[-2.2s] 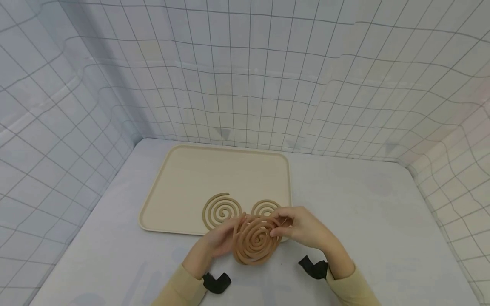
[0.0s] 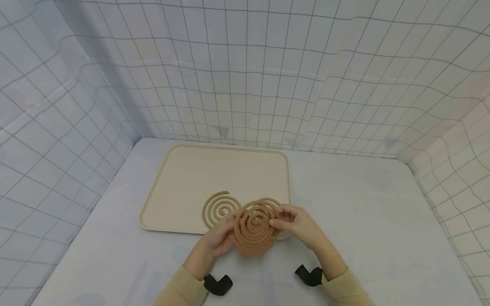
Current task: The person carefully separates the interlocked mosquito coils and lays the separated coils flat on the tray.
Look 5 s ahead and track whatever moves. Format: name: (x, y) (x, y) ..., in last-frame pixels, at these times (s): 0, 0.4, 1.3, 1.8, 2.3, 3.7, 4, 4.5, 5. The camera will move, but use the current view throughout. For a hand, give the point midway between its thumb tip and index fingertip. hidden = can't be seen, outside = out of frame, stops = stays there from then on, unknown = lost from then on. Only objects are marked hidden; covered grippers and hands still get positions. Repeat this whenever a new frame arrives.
brown spiral mosquito coil: (253, 232) (255, 222) (252, 205) (234, 200) (223, 191) (221, 177) (220, 176) (223, 171) hidden
brown spiral mosquito coil: (256, 224) (258, 216) (259, 200) (269, 191) (277, 182) (270, 176) (268, 175) (267, 175) hidden
left hand: (242, 215) (240, 212) (235, 205) (219, 195) (207, 186) (203, 173) stops
right hand: (263, 222) (264, 217) (263, 211) (273, 201) (280, 188) (276, 176) (274, 175) (272, 175) unknown

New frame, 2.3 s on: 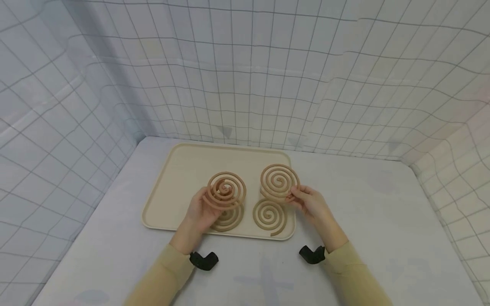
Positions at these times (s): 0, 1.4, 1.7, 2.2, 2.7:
brown spiral mosquito coil: (226, 190) (224, 177) (223, 175) (225, 171) hidden
brown spiral mosquito coil: (279, 183) (272, 176) (271, 176) (269, 175) hidden
left hand: (210, 185) (205, 173) stops
right hand: (283, 189) (278, 176) (277, 175) (274, 175) unknown

